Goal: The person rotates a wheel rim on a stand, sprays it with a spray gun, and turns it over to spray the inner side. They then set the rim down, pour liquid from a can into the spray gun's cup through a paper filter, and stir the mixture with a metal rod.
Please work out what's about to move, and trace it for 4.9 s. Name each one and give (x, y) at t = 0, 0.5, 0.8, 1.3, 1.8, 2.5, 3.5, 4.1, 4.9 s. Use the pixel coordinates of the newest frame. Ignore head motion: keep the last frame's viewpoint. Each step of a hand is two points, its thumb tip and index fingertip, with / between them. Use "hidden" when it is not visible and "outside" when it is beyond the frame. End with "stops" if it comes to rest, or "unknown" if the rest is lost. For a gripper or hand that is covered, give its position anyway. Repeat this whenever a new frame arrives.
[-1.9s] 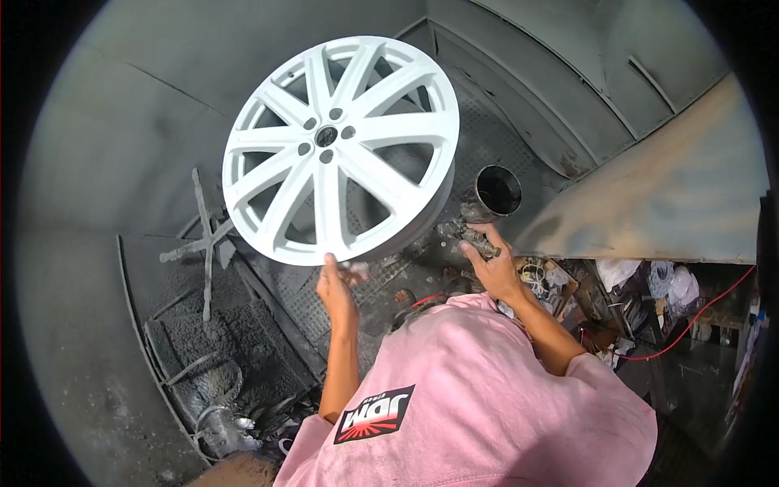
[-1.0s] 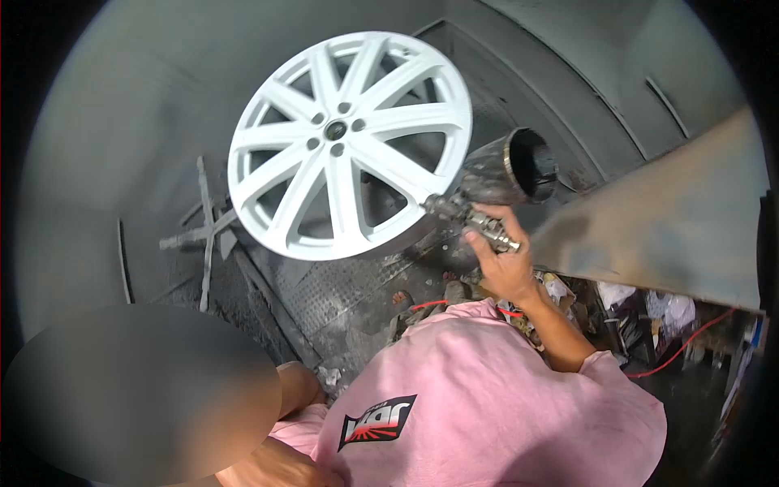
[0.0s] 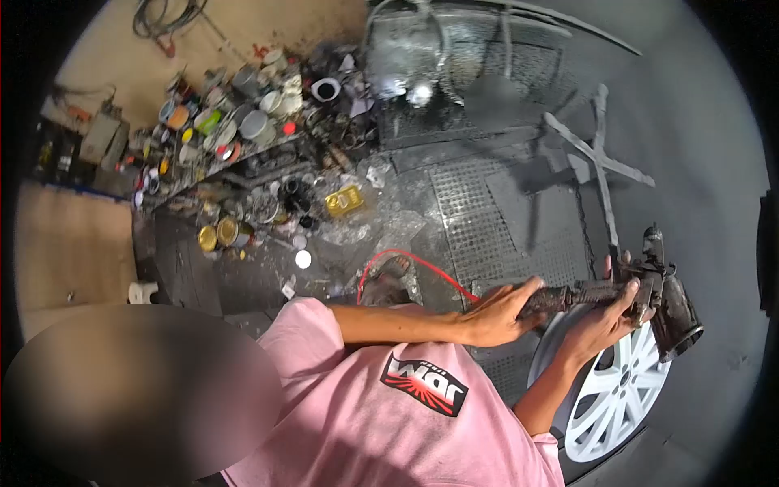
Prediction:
white alloy wheel rim: (605, 387) (605, 387) (605, 387) (605, 387) (605, 387) (605, 387) (610, 370) (622, 379) (635, 377)
metal spray gun with paint cup: (652, 295) (506, 76) (458, 38) (433, 26) (431, 33) (423, 37) stops
left hand: (543, 320)/(541, 291) (439, 122)/(424, 135) (410, 62)/(398, 77) (394, 51)/(375, 66) (395, 61)/(366, 55) (480, 289)/(469, 287) (667, 270)/(649, 273) (673, 338)/(667, 314) (678, 275)/(673, 279)
right hand: (637, 280)/(652, 269) (485, 248)/(496, 228) (477, 273)/(488, 265) (486, 290)/(495, 281) (478, 303)/(483, 299) (494, 358)/(492, 360) (525, 420)/(520, 409) (533, 425)/(532, 409) (602, 450)/(604, 441)

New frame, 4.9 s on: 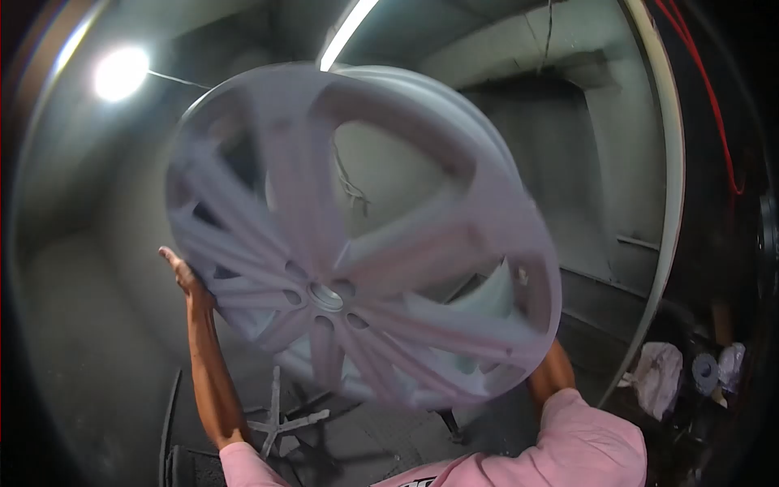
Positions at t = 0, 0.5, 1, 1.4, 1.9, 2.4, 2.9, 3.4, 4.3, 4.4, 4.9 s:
white alloy wheel rim: (363, 237) (313, 281) (325, 228) (327, 234) (321, 242) (334, 249) (341, 259) stops
metal spray gun with paint cup: hidden hidden hidden hidden hidden hidden hidden hidden (134, 435) (132, 407) (218, 195)
left hand: (166, 250)/(192, 248) (270, 326)/(280, 326) (202, 169)/(210, 172) (230, 187)/(237, 193) (261, 225)/(268, 232) (273, 267)/(282, 272) outside outside (172, 475)/(186, 485) (179, 455)/(191, 464) (271, 261)/(276, 269)
right hand: (526, 210)/(501, 214) (320, 222)/(315, 226) (426, 144)/(414, 166) (450, 167)/(440, 187) (450, 165)/(439, 188) (453, 184)/(433, 187) (443, 374)/(448, 383) (375, 399)/(381, 401) (141, 434)/(142, 421) (138, 420)/(139, 398) (203, 211)/(212, 205)

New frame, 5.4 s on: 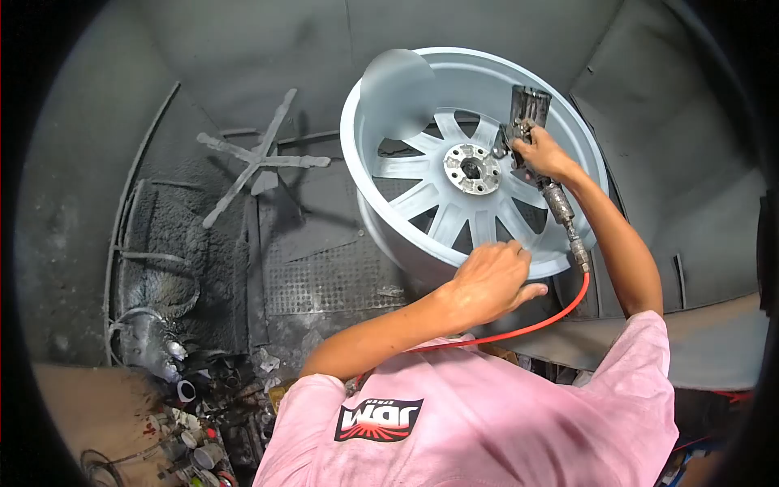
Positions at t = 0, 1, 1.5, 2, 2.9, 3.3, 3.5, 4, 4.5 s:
white alloy wheel rim: (472, 168) (470, 168) (475, 165) (465, 155) (462, 134) (466, 108) (473, 104) (468, 119) (476, 120)
metal spray gun with paint cup: (523, 136) (505, 102) (552, 155) (485, 170) (525, 151) (507, 102) (539, 91) (541, 70) (523, 72)
left hand: (544, 286)/(519, 260) (441, 229)/(407, 228) (399, 243)/(381, 196) (384, 230)/(368, 187) (449, 235)/(416, 224) (390, 191)/(381, 164) (487, 218)/(455, 206) (469, 213)/(465, 229) (387, 145)/(381, 133)
right hand: (510, 137)/(515, 135) (502, 109)/(500, 104) (544, 160)/(548, 153) (485, 186)/(485, 190) (513, 154)/(522, 153) (511, 141)/(512, 148) (542, 148)/(543, 147) (551, 153)/(551, 144) (516, 123)/(514, 117)

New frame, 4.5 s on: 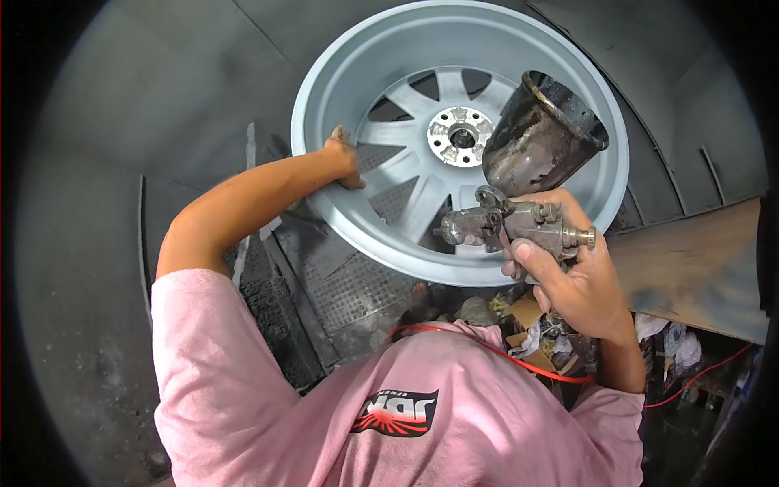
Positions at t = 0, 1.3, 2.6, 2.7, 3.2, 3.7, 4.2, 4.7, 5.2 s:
white alloy wheel rim: (459, 142) outside outside outside hidden hidden hidden hidden hidden
metal spray gun with paint cup: (523, 207) (494, 241) (405, 466) (392, 482) outside outside (458, 454) (457, 441) (464, 444)
left hand: (366, 193)/(354, 170) (412, 283)/(395, 270) (353, 448)/(372, 453) (362, 463)/(382, 470) outside outside/(463, 486) (454, 454)/(453, 451) (455, 441)/(454, 437) (461, 443)/(461, 441)
right hand: (518, 242)/(514, 213) (496, 282)/(491, 239) (432, 474)/(415, 460) outside/(397, 477) outside (409, 434)/(401, 435) (384, 391)/(368, 404) (386, 393)/(376, 415) (380, 404)/(385, 427)

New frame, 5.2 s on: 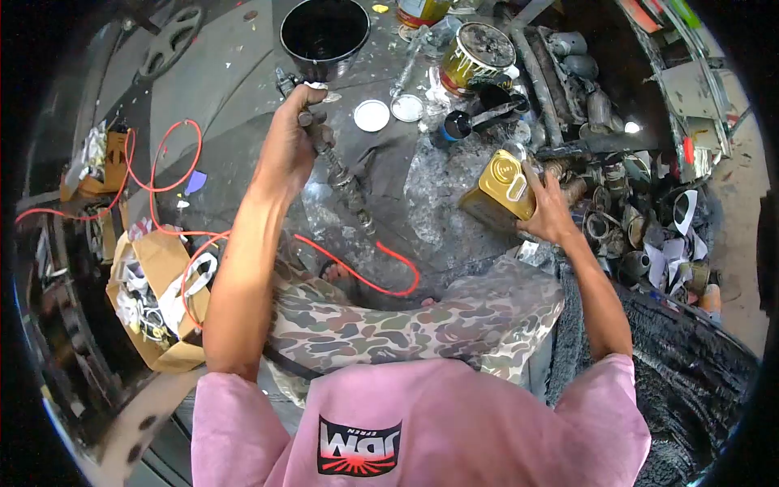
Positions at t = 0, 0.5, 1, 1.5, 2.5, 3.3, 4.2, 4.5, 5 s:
metal spray gun with paint cup: (308, 83) (249, 114) (239, 115) (238, 115) (240, 109) (236, 108) stops
left hand: (319, 90)/(321, 94) (260, 121)/(266, 122) (247, 117)/(256, 123) (246, 115)/(256, 120) (246, 114)/(262, 115) (243, 113)/(255, 115) (243, 112)/(253, 116) stops
right hand: (523, 220)/(531, 158) (524, 195)/(508, 131) (519, 203)/(508, 145) (520, 200)/(509, 147) (513, 198)/(507, 142) (515, 198)/(508, 141) (509, 197)/(506, 141) stops

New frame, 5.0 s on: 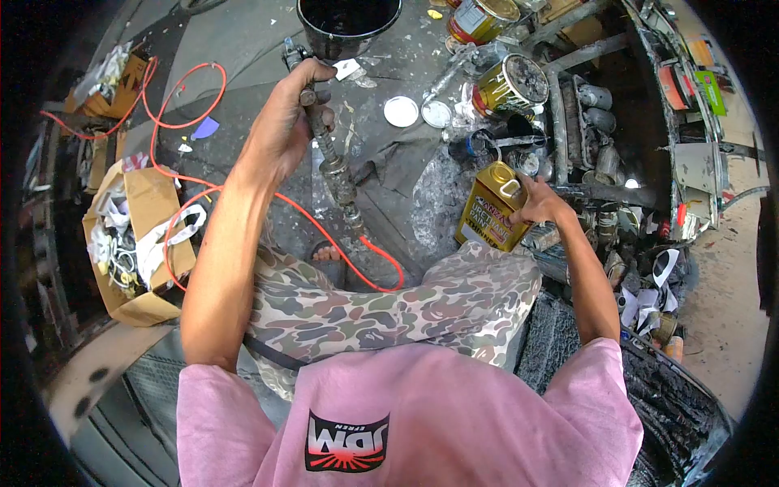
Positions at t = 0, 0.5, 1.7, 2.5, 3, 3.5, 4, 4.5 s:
metal spray gun with paint cup: (318, 58) (318, 58) (294, 67) (224, 139) (193, 161) (138, 285) (81, 347) (81, 372)
gold rectangular can: (495, 207) (494, 207) (494, 203) (507, 211) (504, 211) (510, 222) (519, 225) (519, 225)
left hand: (325, 67)/(327, 77) (324, 67)/(331, 75) (302, 77)/(305, 84) (228, 125)/(239, 136) (207, 178)/(218, 183) (153, 299)/(167, 290) (98, 360)/(104, 334) (87, 368)/(98, 330)
right hand: (513, 219)/(520, 170) (513, 220)/(520, 171) (514, 219)/(517, 169) (522, 227)/(528, 170) (511, 230)/(538, 185) (514, 241)/(544, 198) (525, 204)/(548, 163) (511, 184)/(516, 179)

